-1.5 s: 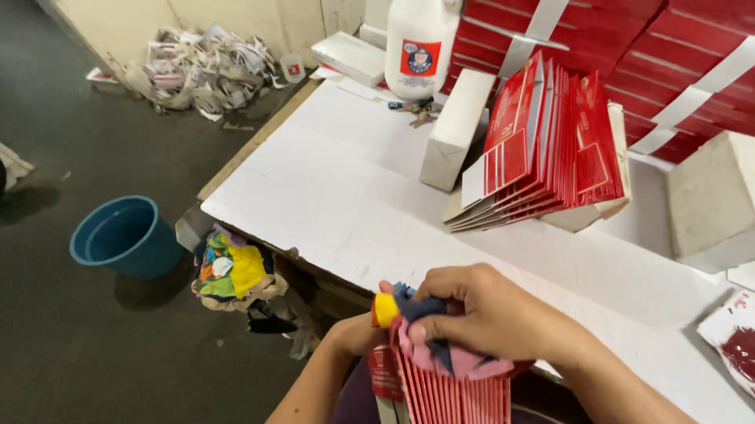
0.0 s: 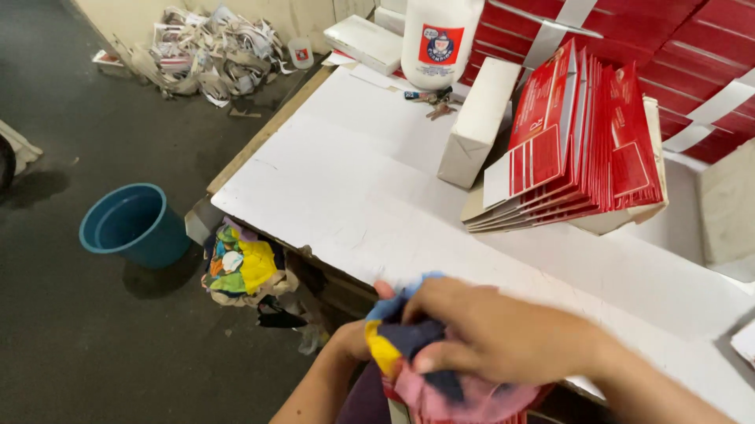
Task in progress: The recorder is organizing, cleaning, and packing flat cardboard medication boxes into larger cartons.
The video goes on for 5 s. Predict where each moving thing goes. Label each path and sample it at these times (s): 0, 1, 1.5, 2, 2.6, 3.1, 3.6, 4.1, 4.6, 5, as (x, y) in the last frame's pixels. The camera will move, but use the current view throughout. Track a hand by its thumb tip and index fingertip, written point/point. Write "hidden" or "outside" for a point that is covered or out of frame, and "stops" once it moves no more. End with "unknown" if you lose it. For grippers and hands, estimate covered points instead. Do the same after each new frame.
multicolored cloth rag: (439, 365) (495, 372) (532, 347) (503, 352) (551, 367) outside (507, 408) outside outside outside
stack of flat red medication boxes: (442, 418) (419, 388) (445, 385) (429, 381) (381, 324) (391, 389) (371, 390) (371, 381) (353, 398) (362, 399)
left hand: (396, 293)/(430, 315) (361, 289)/(453, 324) (366, 299)/(459, 334) (354, 302)/(441, 326) (451, 347)/(417, 307) outside/(479, 356) outside/(475, 364) outside/(468, 353) outside/(458, 359) outside/(462, 356)
right hand: (424, 329)/(411, 300) (496, 364)/(474, 324) (527, 275)/(487, 293) (500, 309)/(475, 307) (556, 360)/(542, 356) (557, 371)/(560, 375) (513, 363)/(526, 374) (520, 420)/outside (504, 378)/(519, 395) outside

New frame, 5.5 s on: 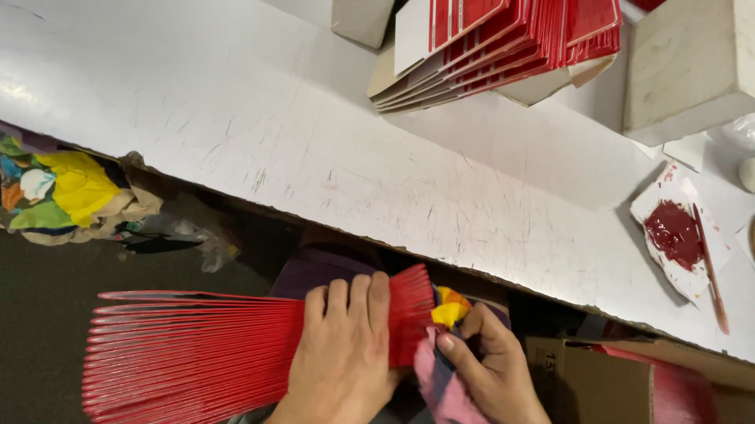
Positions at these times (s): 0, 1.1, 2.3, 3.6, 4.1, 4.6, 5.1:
multicolored cloth rag: (444, 367) (424, 331) (463, 345) (455, 340) (407, 279) (336, 240) (299, 242)
stack of flat red medication boxes: (260, 351) (249, 344) (265, 334) (273, 326) (237, 312) (229, 306) (235, 300)
left hand: (394, 361)/(378, 264) (383, 344)/(372, 272) (407, 362)/(372, 266) (410, 377)/(371, 262) (189, 362)/(227, 237) (178, 363)/(228, 240) (188, 348)/(233, 240)
right hand: (448, 333)/(464, 337) (425, 286)/(444, 297) (454, 310)/(439, 280) (447, 332)/(444, 299) (425, 274)/(419, 255) (340, 213)/(334, 185) (299, 210)/(298, 181)

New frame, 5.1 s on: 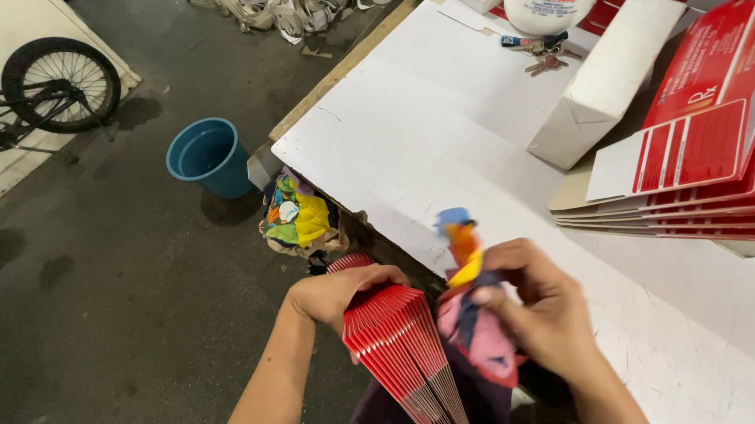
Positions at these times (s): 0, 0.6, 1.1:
multicolored cloth rag: (475, 312) (453, 332) (458, 308)
right hand: (483, 286)/(487, 262) (438, 301)/(430, 287) (449, 278)/(438, 277)

